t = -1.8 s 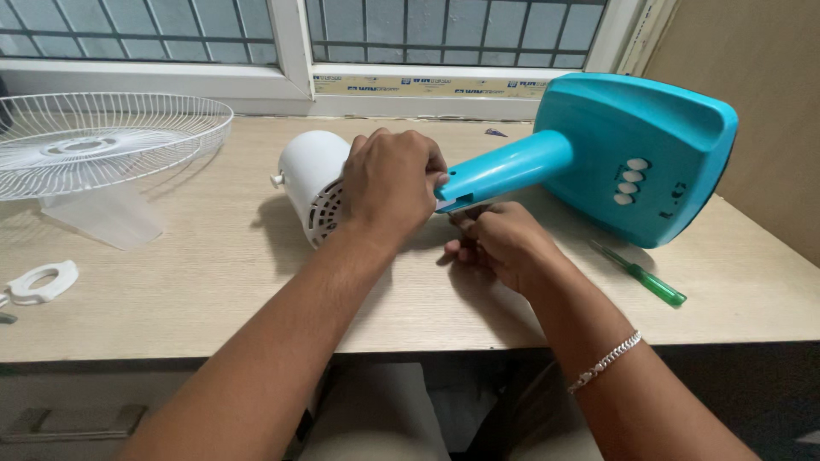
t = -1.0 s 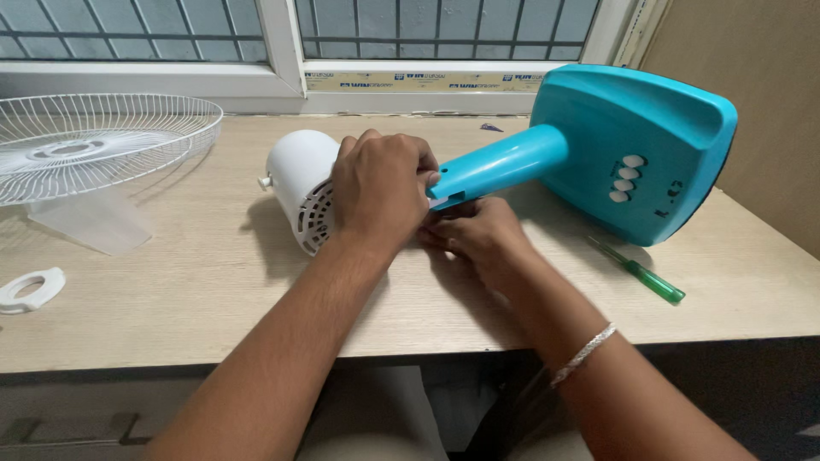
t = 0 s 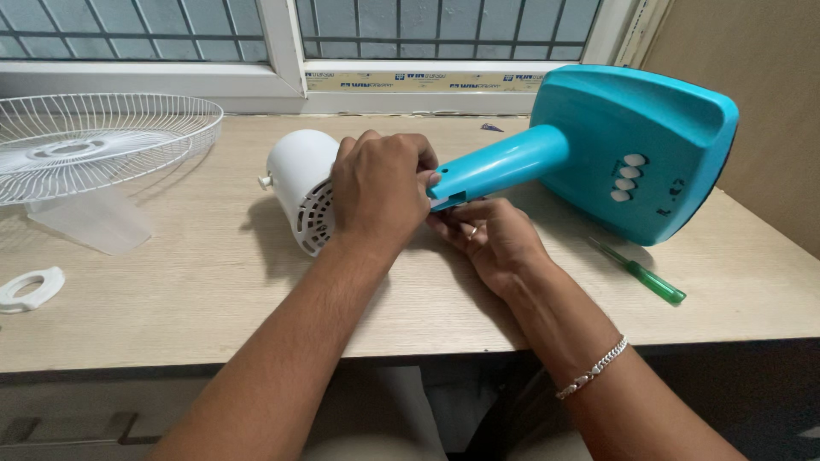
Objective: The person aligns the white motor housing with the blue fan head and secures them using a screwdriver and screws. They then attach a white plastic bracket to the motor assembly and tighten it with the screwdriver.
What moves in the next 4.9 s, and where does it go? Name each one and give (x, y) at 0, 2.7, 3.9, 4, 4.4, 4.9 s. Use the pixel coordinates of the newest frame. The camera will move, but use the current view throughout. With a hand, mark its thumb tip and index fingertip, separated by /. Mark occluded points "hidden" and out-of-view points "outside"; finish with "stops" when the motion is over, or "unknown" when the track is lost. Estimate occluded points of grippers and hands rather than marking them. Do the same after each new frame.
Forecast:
right hand: (459, 212)/(455, 203) (474, 193)/(456, 196) (462, 192)/(454, 193) stops

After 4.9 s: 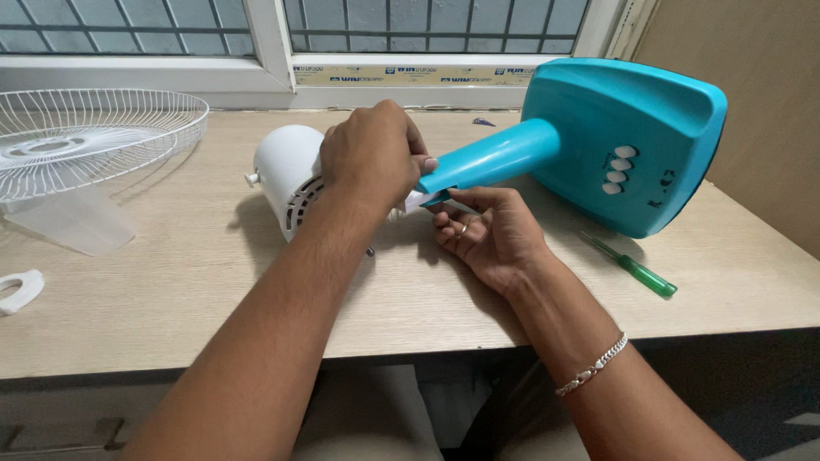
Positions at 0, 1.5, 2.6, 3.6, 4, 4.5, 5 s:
left hand: (434, 166)/(418, 163) (435, 169)/(415, 166) (429, 172)/(424, 167) (434, 171)/(426, 148) stops

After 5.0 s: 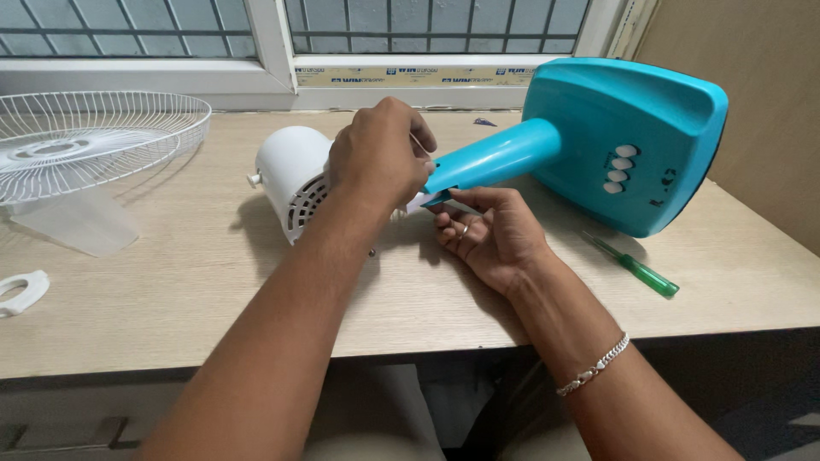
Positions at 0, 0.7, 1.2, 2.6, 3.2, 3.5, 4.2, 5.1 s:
blue table fan body with white motor: (507, 152) (508, 153) (508, 153) (507, 153) (486, 185) stops
white wing screw: hidden hidden hidden hidden outside outside outside (423, 152)
left hand: (430, 165)/(426, 152) (431, 165)/(422, 152) (430, 167)/(418, 158) (459, 164)/(454, 159) (249, 190)/(243, 187) (27, 273)/outside outside (436, 175)/(416, 165)
right hand: (453, 189)/(446, 192) (453, 191)/(446, 193) (453, 190)/(446, 193) (454, 190)/(447, 194) (446, 201)/(454, 206) (422, 219)/(443, 236) (50, 370)/(78, 343) (452, 146)/(450, 132)

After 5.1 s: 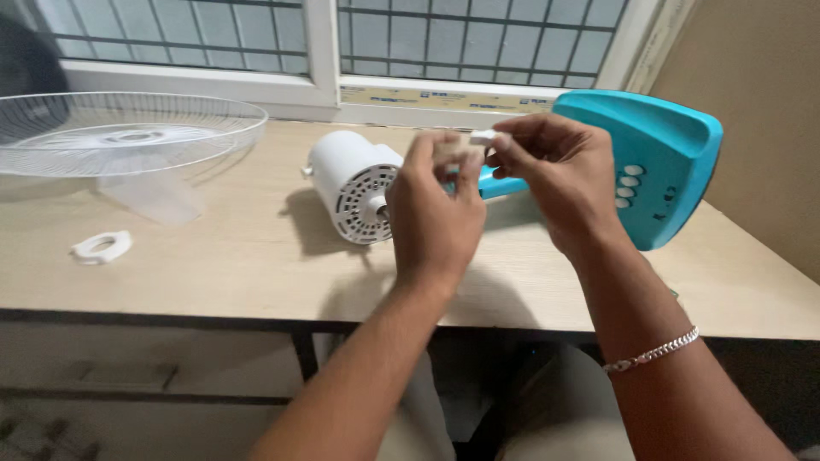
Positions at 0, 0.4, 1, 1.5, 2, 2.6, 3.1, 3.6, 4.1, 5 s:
blue table fan body with white motor: (515, 179) (524, 173) (518, 158) (517, 158) (516, 159) (519, 159) (516, 160) (504, 172) (508, 161) (492, 178)
white wing screw: (471, 142) (505, 144) (472, 151) stops
left hand: (481, 161)/(464, 153) (443, 166)/(472, 196) (457, 168)/(472, 187) (458, 169)/(469, 188) stops
right hand: (496, 139)/(494, 129) (512, 142)/(512, 128) (485, 153)/(481, 142) (483, 156)/(478, 147) (473, 156)/(478, 144) (490, 151)/(488, 125) (475, 164)/(485, 127) (503, 135)/(507, 130) (471, 161)/(479, 123) (481, 152)/(487, 138)

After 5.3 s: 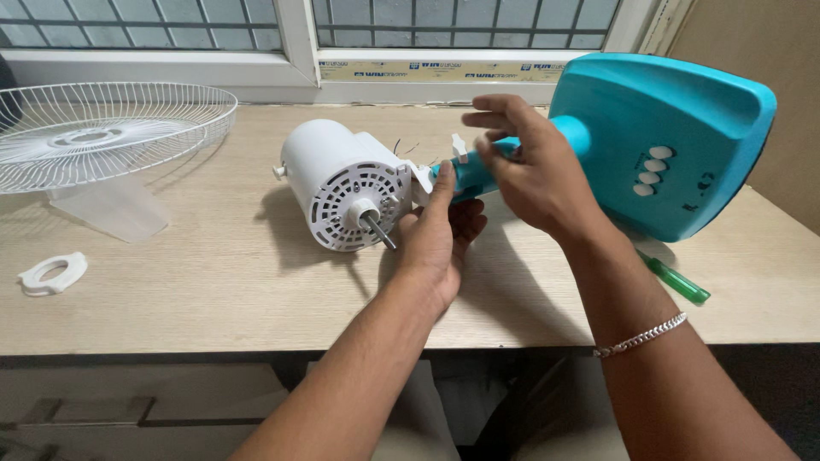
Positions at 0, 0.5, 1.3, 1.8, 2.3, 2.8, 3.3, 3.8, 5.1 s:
blue table fan body with white motor: (509, 149) (509, 159) (473, 184) (475, 184) (470, 184) (479, 182) (478, 183) (480, 184) (508, 176)
right hand: (472, 142)/(474, 104) (467, 159)/(487, 115) (449, 152)/(477, 120) (446, 163)/(473, 116) (451, 150)/(474, 122) (463, 154)/(444, 137) (447, 152)/(453, 114) (447, 151)/(438, 119) (464, 137)/(450, 107)

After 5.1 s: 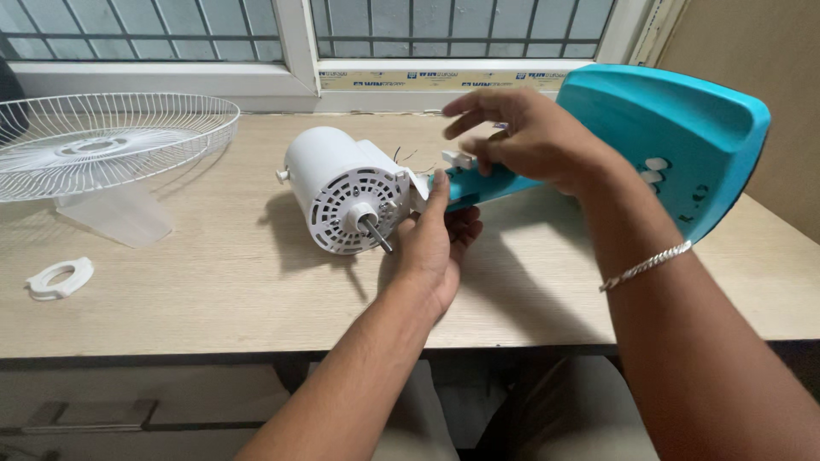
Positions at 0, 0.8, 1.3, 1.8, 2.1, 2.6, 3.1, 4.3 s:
blue table fan body with white motor: (506, 182) (504, 187) (558, 156) (496, 193) (491, 193) (559, 157) (499, 188) (484, 195)
right hand: (463, 144)/(449, 115) (452, 173)/(447, 155) (438, 160)/(447, 130) (447, 175)/(439, 145) (450, 175)/(451, 151) (433, 151)/(449, 140) (459, 169)/(443, 145) (440, 172)/(448, 125)

